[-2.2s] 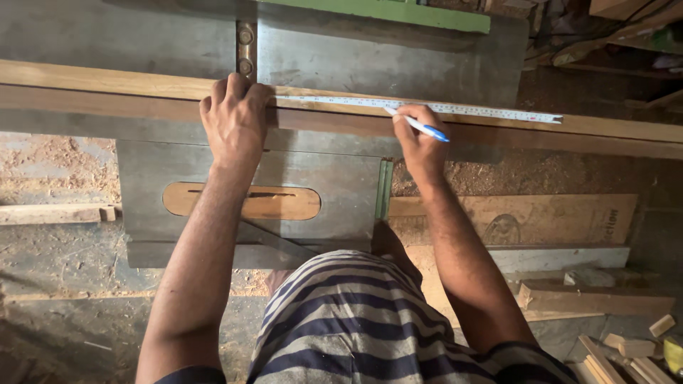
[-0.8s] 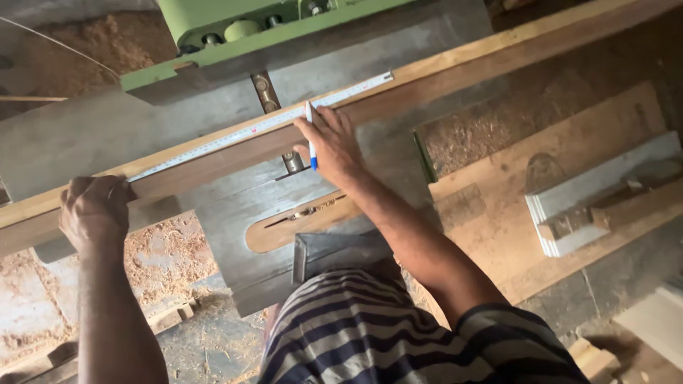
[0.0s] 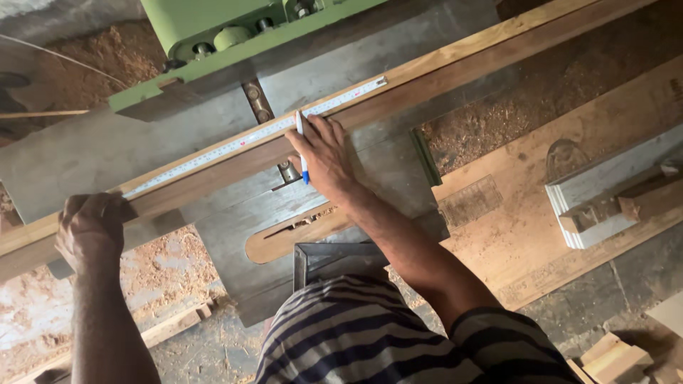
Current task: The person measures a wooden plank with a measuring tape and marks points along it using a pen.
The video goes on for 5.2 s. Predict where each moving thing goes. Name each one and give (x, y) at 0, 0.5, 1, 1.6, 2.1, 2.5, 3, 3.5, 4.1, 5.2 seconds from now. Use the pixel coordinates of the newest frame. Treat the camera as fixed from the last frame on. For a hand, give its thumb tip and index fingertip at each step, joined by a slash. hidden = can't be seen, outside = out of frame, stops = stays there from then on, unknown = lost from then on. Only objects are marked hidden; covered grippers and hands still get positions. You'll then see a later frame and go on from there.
measuring tape with white blade and blue case: (245, 141) (250, 145) (266, 139) (270, 145) (267, 147) stops
white and blue pen: (302, 148) (307, 152) (323, 149) (322, 152) (298, 148) (301, 151) (300, 153) (306, 152) (307, 145) (303, 146)
left hand: (118, 205)/(115, 209) (125, 204)/(120, 204) (140, 199)/(139, 198) (143, 197)/(144, 194) (155, 198)/(157, 191) (162, 201)/(161, 190) (160, 195)/(161, 190) (164, 201)/(162, 191) (160, 199)/(160, 195) (159, 197)/(157, 192)
right hand: (291, 161)/(289, 133) (295, 162)/(293, 132) (309, 158)/(306, 134) (303, 149)/(302, 130) (278, 150)/(281, 145) (282, 153)/(285, 150) (280, 154)/(284, 151) (285, 153)/(287, 151) (286, 146)/(289, 145) (284, 147)/(287, 146)

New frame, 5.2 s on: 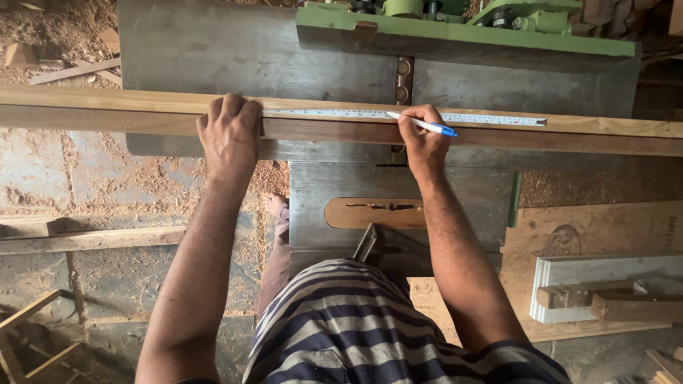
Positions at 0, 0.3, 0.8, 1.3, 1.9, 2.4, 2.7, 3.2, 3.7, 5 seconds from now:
measuring tape with white blade and blue case: (384, 114) (384, 116) (384, 115) (384, 115) (382, 116) (380, 116) (380, 116) (389, 116) (378, 116) (303, 110)
white and blue pen: (423, 124) (422, 126) (421, 126) (422, 126) (403, 131) (402, 133) (401, 133) (431, 143) (413, 147) (323, 148)
left hand: (257, 114)/(257, 108) (255, 115)/(256, 109) (257, 112)/(256, 108) (256, 114)/(256, 108) (257, 116)/(259, 107) (257, 115)/(257, 108) (256, 115)/(258, 107) (253, 113)/(257, 104) (235, 110)/(234, 111) (169, 111)/(161, 109)
right hand: (403, 116)/(404, 117) (402, 117)/(403, 118) (401, 118)/(403, 118) (400, 118)/(403, 117) (383, 124)/(386, 124) (383, 126)/(386, 124) (382, 126)/(385, 125) (420, 130)/(426, 119) (401, 142)/(410, 125) (307, 157)/(317, 122)

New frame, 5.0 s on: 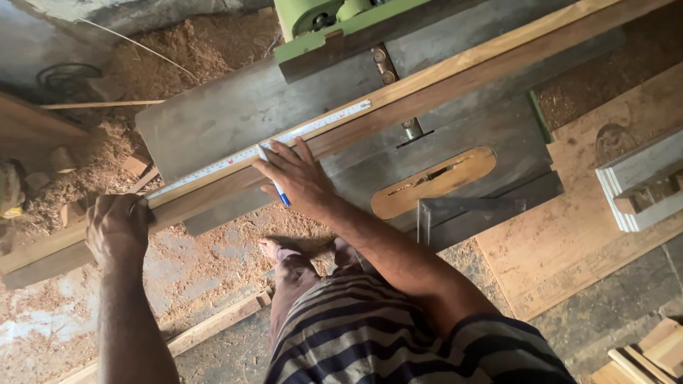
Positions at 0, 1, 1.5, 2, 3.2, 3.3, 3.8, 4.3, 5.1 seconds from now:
measuring tape with white blade and blue case: (248, 154) (251, 152) (260, 148) (278, 145) (258, 152) (258, 151) (261, 149) (262, 148) (271, 153)
white and blue pen: (273, 176) (276, 172) (289, 166) (313, 149) (270, 155) (270, 155) (271, 157) (275, 153) (315, 165)
left hand: (145, 202)/(139, 203) (150, 202)/(145, 201) (150, 206)/(152, 204) (170, 188)/(171, 187) (183, 199)/(178, 187) (186, 200)/(179, 187) (184, 196)/(181, 186) (183, 197)/(179, 185) (175, 194)/(181, 190)
right hand: (264, 189)/(258, 158) (265, 190)/(259, 157) (277, 175)/(269, 154) (293, 152)/(293, 133) (253, 160)/(255, 157) (253, 160)/(255, 157) (254, 160)/(255, 157) (257, 157)/(259, 155) (303, 167)/(297, 148)

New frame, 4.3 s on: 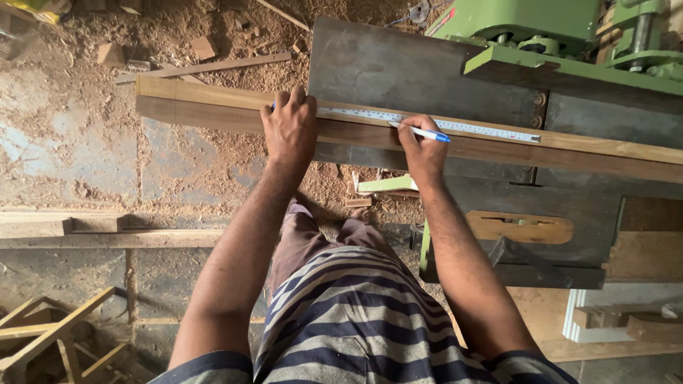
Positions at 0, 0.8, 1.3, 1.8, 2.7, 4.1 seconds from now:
measuring tape with white blade and blue case: (406, 118) (419, 130) (418, 126) stops
white and blue pen: (420, 131) (451, 163) (454, 160) (456, 161) (448, 143) (427, 136)
right hand: (401, 125)/(402, 124) (436, 157)/(447, 139) (433, 157)/(446, 138) (438, 158)/(447, 138) (429, 133)/(431, 123) (407, 128)/(406, 126)

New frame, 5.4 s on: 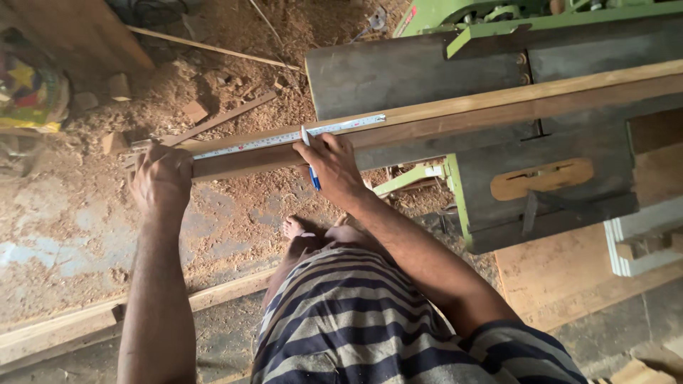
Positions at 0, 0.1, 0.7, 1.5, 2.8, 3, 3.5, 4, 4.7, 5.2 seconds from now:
measuring tape with white blade and blue case: (280, 139) (282, 138) (299, 141) (305, 136) (319, 129) (320, 129) (330, 134) (445, 131) (615, 137) outside
white and blue pen: (311, 160) (312, 159) (329, 161) (337, 157) (347, 150) (349, 152) (364, 158) (463, 268) outside outside
left hand: (189, 161)/(185, 156) (191, 159)/(187, 155) (203, 155)/(204, 158) (217, 151)/(214, 149) (223, 144)/(224, 142) (227, 142)/(229, 142) (241, 148)/(242, 150) (355, 175)/(349, 168) (542, 151)/(536, 151) (639, 123)/(629, 122)
right hand: (302, 170)/(298, 145) (303, 170)/(299, 146) (317, 167)/(314, 149) (325, 170)/(322, 144) (336, 165)/(332, 140) (338, 167)/(336, 140) (351, 171)/(350, 145) (457, 279)/(436, 271) outside outside

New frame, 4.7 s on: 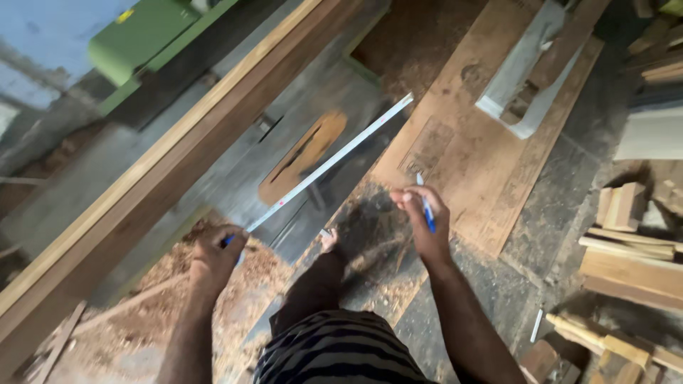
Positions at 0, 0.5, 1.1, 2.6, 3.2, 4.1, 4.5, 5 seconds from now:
measuring tape with white blade and blue case: (323, 169) (426, 105) (375, 114) (381, 23) (393, 12) (386, 19) stops
white and blue pen: (426, 204) (553, 85) (484, 44) outside outside outside outside outside
left hand: (243, 237)/(243, 235) (339, 140)/(336, 139) (307, 160)/(302, 158) (266, 122)/(257, 127) (275, 110)/(271, 112) (277, 108)/(270, 109) stops
right hand: (408, 196)/(401, 192) (533, 77)/(545, 57) (465, 59)/(463, 44) outside outside outside outside outside

